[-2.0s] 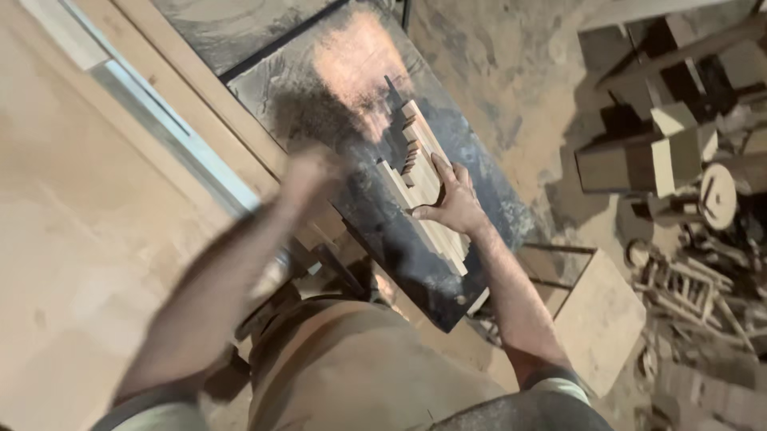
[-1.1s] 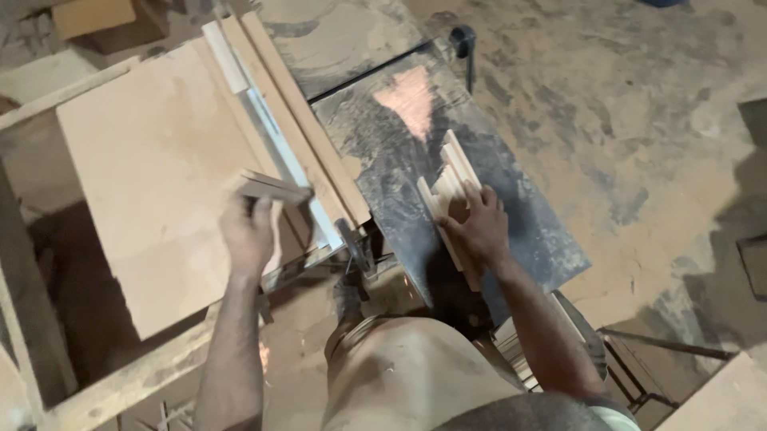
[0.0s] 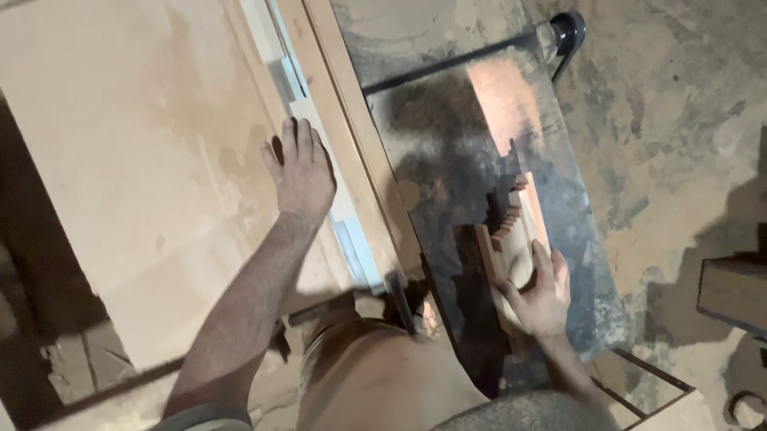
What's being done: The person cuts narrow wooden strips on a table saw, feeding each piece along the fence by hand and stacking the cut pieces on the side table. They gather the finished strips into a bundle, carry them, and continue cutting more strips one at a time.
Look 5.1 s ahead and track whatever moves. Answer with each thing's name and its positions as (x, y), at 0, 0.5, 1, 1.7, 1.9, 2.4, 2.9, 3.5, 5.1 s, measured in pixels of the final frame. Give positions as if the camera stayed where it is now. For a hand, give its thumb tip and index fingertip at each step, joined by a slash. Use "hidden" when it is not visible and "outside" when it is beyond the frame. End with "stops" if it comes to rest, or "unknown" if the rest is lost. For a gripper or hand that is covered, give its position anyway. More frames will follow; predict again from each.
bundle of wooden strips: (518, 249) (511, 261) (514, 254) (508, 250) (509, 242) (531, 240) (526, 236) (531, 235) (529, 264)
narrow wooden strip: (321, 162) (265, 37) (280, 11) (280, 11) (280, 11) (280, 11) (280, 11) (280, 11) hidden
narrow wooden strip: hidden hidden hidden hidden hidden hidden (500, 262) (344, 261) hidden
left hand: (318, 158)/(309, 129) outside (501, 154)/(510, 117) (524, 199)/(539, 187) (527, 197)/(545, 183) (506, 240)/(485, 238) (474, 230)/(475, 227) (335, 221)/(331, 216) (302, 2)/outside
right hand: (497, 281)/(538, 244) (488, 287)/(536, 249) (514, 314)/(570, 288) (494, 281)/(550, 278) (485, 282)/(544, 248) (496, 264)/(549, 232) (498, 266)/(542, 225) (500, 255)/(543, 221) (505, 293)/(550, 267)

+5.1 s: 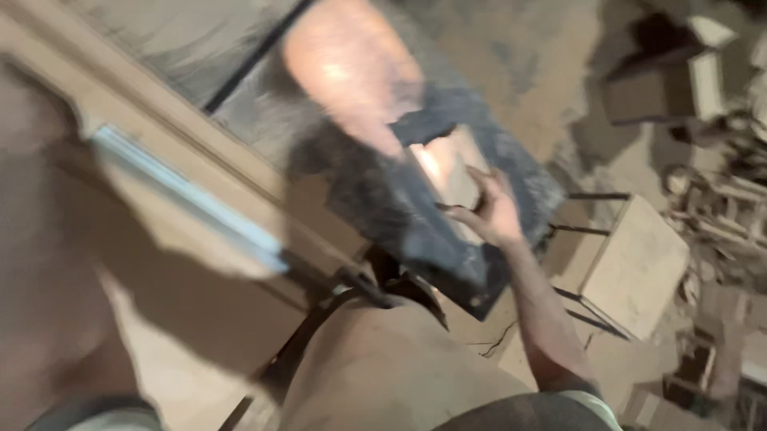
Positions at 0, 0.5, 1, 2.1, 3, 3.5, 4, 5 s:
bundle of wooden strips: (455, 180) (452, 162) (440, 156) (461, 168) (455, 182) (454, 170) (445, 168) (465, 173)
narrow wooden strip: hidden (442, 186) (359, 243) (301, 263) (162, 171) (51, 98) (51, 98) hidden
narrow wooden strip: hidden hidden hidden hidden hidden (458, 200) (323, 291) (253, 228)
left hand: (69, 46)/(40, 44) (460, 170)/(435, 156) (290, 200)/(271, 170) (309, 259)/(268, 227) (94, 89)/(62, 57) (443, 171)/(413, 175) (258, 243)/(251, 240) (276, 237)/(231, 199)
right hand: (449, 216)/(472, 171) (442, 195)/(461, 147) (431, 181)/(449, 141) (451, 200)/(467, 155) (450, 216)/(467, 171) (448, 202)/(459, 148) (439, 191)/(452, 146) (463, 202)/(470, 158)

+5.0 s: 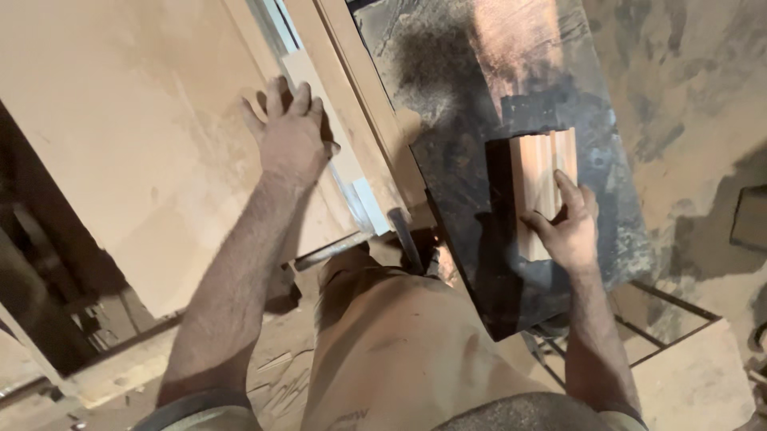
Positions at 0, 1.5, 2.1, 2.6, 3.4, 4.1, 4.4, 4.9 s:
bundle of wooden strips: (545, 189) (527, 173) (531, 170) (537, 174) (541, 188) (529, 174) (534, 165) (532, 163)
narrow wooden strip: (324, 117) outside outside hidden hidden hidden hidden hidden
narrow wooden strip: hidden (446, 166) (352, 195) (354, 175) (317, 96) outside stops
narrow wooden strip: hidden hidden hidden hidden hidden hidden (517, 160) (365, 147)
left hand: (336, 158)/(316, 103) (408, 147)/(403, 135) (322, 176)/(322, 161) (343, 164)/(344, 138) (329, 134)/(306, 79) (412, 39)/(391, 28) (535, 172)/(516, 154) (342, 115)/(320, 84)
right hand: (527, 218)/(559, 176) (501, 193)/(541, 152) (506, 190)/(545, 151) (512, 196)/(546, 159) (517, 213)/(553, 177) (503, 199)/(545, 165) (510, 183)/(549, 142) (504, 178)/(519, 156)

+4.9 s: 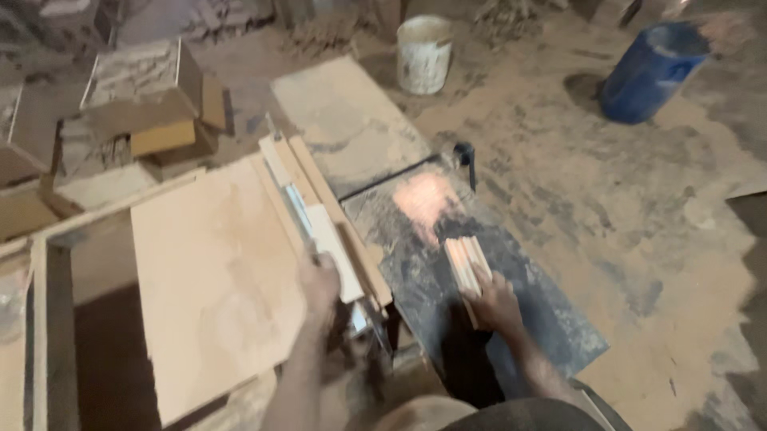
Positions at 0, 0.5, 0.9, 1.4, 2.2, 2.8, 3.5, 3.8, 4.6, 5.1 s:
bundle of wooden strips: (471, 275) (478, 280) (489, 294) (492, 301) (478, 285) (475, 283) (484, 287) (492, 294) (470, 291) (512, 299)
narrow wooden strip: (334, 253) (342, 299) (336, 291) (304, 233) (273, 171) (273, 171) hidden hidden hidden hidden
narrow wooden strip: hidden hidden hidden hidden (456, 272) (321, 277) (335, 284) (319, 256) (271, 172) (271, 172)
left hand: (325, 246)/(313, 232) (348, 309)/(337, 290) (350, 319)/(335, 283) (315, 259)/(305, 228) (481, 293)/(461, 285) (320, 271)/(316, 274) (348, 311)/(333, 280) (336, 287)/(320, 255) (368, 207)/(363, 196) (468, 284)/(451, 266)
right hand: (456, 292)/(459, 271) (466, 298)/(479, 269) (481, 318)/(493, 284) (484, 325)/(501, 295) (465, 307)/(484, 271) (464, 297)/(479, 267) (476, 307)/(491, 274) (485, 317)/(500, 281) (461, 313)/(486, 279) (497, 317)/(519, 287)

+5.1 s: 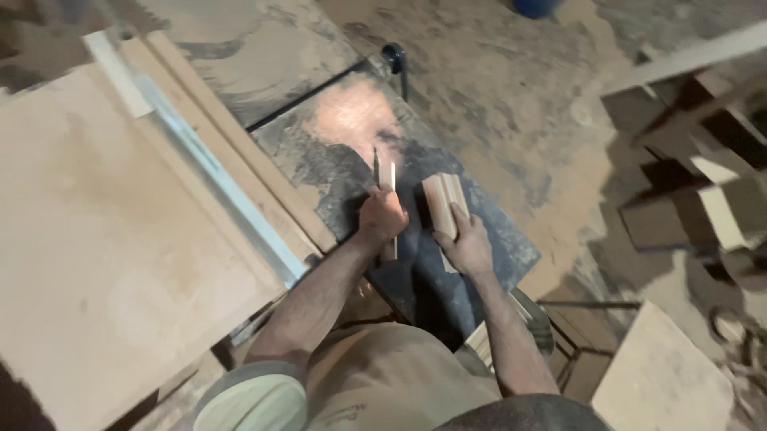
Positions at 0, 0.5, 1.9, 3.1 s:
bundle of wooden strips: (448, 215) (442, 212) (439, 222) (425, 206)
narrow wooden strip: (387, 210) (264, 240) (152, 110) (142, 102)
left hand: (403, 205)/(384, 187) (258, 227)/(238, 210) (189, 98)/(178, 87) (250, 225)/(238, 216)
right hand: (435, 235)/(455, 202) (431, 232)/(446, 199) (429, 245)/(449, 213) (415, 232)/(424, 198)

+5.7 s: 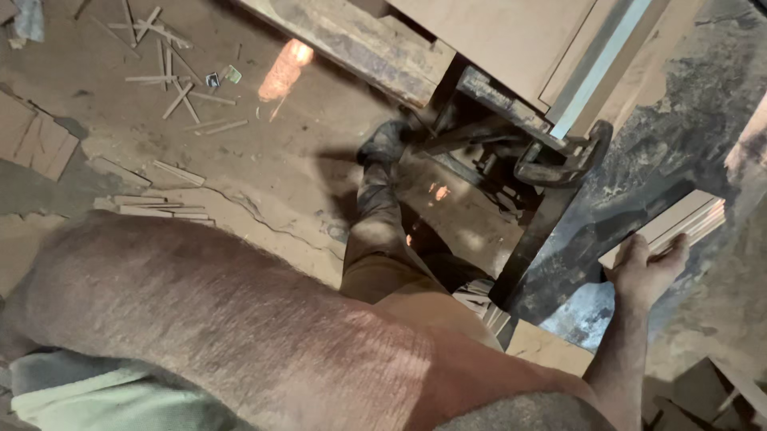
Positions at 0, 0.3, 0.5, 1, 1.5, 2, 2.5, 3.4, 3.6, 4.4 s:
bundle of wooden strips: (665, 232) (666, 232) (661, 232) (643, 235) (638, 235) (639, 236) (635, 234) (622, 248) (624, 242) (611, 228)
right hand: (640, 242)/(681, 234) (641, 237)/(689, 231) (633, 238)/(679, 235) (611, 239)/(659, 239) (605, 241)/(653, 241) (604, 241)/(656, 243) (599, 241)/(656, 245) (600, 247)/(650, 251) (596, 248)/(650, 250) (575, 234)/(625, 230)

